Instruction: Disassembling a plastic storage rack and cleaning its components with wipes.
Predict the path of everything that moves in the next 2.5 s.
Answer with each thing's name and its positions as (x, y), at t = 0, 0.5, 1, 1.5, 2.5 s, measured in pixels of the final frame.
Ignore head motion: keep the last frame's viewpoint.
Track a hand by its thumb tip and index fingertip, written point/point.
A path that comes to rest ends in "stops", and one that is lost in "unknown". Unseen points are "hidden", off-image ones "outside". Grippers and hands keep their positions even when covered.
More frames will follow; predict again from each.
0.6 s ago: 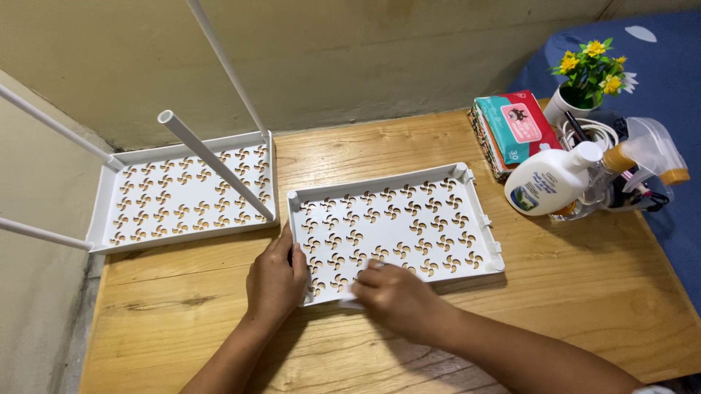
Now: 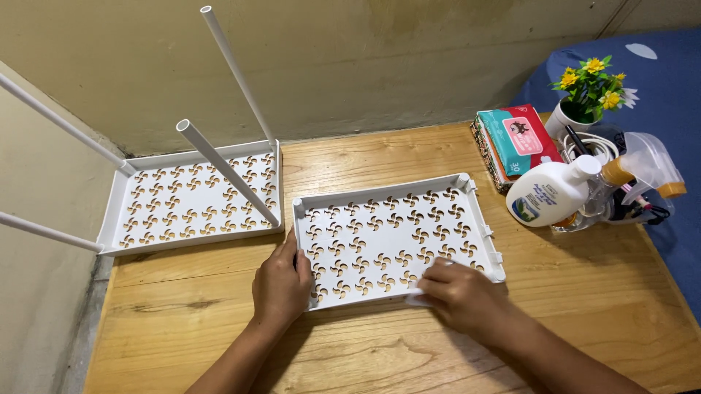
white wet wipe: (416, 298) (322, 312) (438, 291) (453, 228) hidden
right hand: (413, 302)/(421, 294) (333, 313)/(330, 304) (444, 298)/(438, 282) (463, 244)/(452, 234) (323, 206)/(325, 203)

